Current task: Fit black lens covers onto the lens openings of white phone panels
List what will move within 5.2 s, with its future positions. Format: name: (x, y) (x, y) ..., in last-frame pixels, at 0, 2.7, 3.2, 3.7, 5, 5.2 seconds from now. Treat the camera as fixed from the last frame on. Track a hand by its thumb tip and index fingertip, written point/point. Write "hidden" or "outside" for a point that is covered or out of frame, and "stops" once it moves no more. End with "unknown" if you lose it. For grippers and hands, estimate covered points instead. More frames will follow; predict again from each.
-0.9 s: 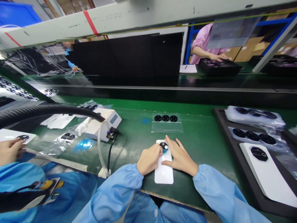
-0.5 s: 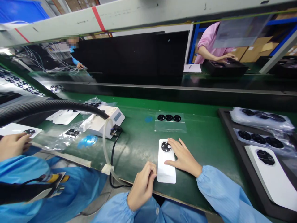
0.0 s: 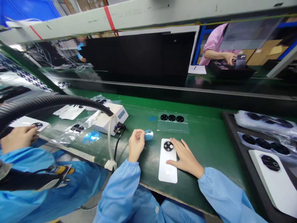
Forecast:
white phone back panel: (168, 160) (168, 160) (168, 160) (166, 171) (88, 194) (86, 192)

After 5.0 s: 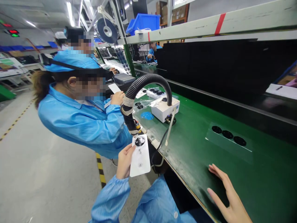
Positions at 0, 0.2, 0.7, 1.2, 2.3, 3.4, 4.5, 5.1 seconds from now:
white phone back panel: (140, 155) (139, 152) (138, 153) (180, 189) (221, 184) stops
clear plastic sleeve: (229, 142) (229, 142) (229, 142) (229, 142) (229, 139) (217, 132) (214, 131) (215, 132)
left hand: (138, 146)/(137, 144) (137, 144)/(136, 141) (137, 143)/(136, 140) (178, 174)/(175, 168) (221, 134)/(219, 128) (214, 127)/(212, 124) stops

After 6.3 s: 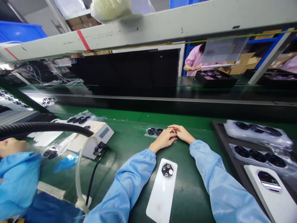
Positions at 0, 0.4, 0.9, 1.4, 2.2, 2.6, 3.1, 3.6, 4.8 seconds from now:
black octagonal lens cover: (160, 136) (160, 136) (160, 136) (160, 136) (172, 134) (173, 137) (159, 137) (152, 142) (155, 145)
clear plastic sleeve: (159, 133) (159, 133) (161, 134) (160, 139) stops
left hand: (177, 139)/(177, 137) (178, 138)/(177, 135) (173, 148)/(174, 147) (166, 139)/(166, 136) (172, 133)/(170, 128) (174, 134)/(171, 129) (158, 130)/(161, 133) (162, 137)/(161, 132) (159, 156)/(159, 145)
right hand: (169, 131)/(168, 128) (169, 131)/(167, 127) (168, 133)/(167, 130) (169, 135)/(167, 130) (169, 134)/(168, 129) (170, 133)/(168, 128) (173, 129)/(171, 123) (163, 137)/(160, 131) (171, 194)/(170, 159)

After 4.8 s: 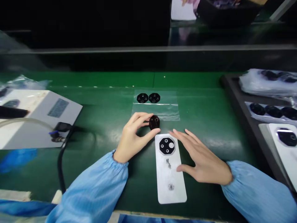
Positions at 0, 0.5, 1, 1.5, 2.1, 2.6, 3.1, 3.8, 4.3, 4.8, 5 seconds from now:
white phone back panel: (170, 167) (170, 167) (170, 167) (170, 167) (170, 167) (170, 167) (170, 167) (170, 167) (109, 213) outside outside
left hand: (158, 130)/(156, 116) (157, 133)/(156, 116) (156, 132)/(155, 116) (155, 131)/(153, 116) (156, 132)/(150, 117) (157, 134)/(152, 118) (156, 132)/(152, 116) (161, 132)/(161, 121) (151, 106)/(151, 107) (137, 102)/(140, 101) (141, 101)/(142, 98)
right hand: (177, 167)/(174, 131) (178, 164)/(173, 132) (177, 163)/(173, 134) (177, 162)/(173, 134) (177, 162)/(173, 134) (177, 162)/(172, 134) (178, 162)/(173, 134) (179, 155)/(185, 125) unknown

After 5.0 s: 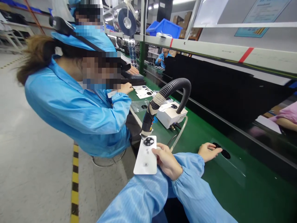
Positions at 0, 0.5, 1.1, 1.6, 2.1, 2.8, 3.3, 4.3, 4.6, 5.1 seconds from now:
white phone back panel: (146, 155) (145, 159) (225, 188) hidden hidden (229, 205) stops
black octagonal lens cover: hidden hidden hidden hidden hidden (228, 177) (227, 176) (227, 172) (234, 186) (234, 191)
right hand: (151, 144)/(150, 145) (148, 149)/(146, 148) (226, 183)/(223, 172) unknown

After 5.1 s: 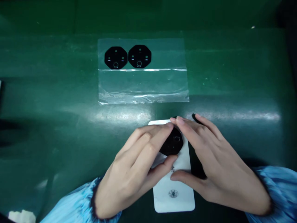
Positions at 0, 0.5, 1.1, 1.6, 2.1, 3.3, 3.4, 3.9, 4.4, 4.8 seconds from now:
left hand: (172, 156)/(172, 126) (169, 154)/(173, 123) (168, 152)/(173, 122) (169, 152)/(172, 120) (169, 151)/(171, 121) (169, 150)/(170, 121) (169, 150)/(170, 121) (168, 148)/(170, 117) (167, 148)/(172, 114) (167, 154)/(172, 119)

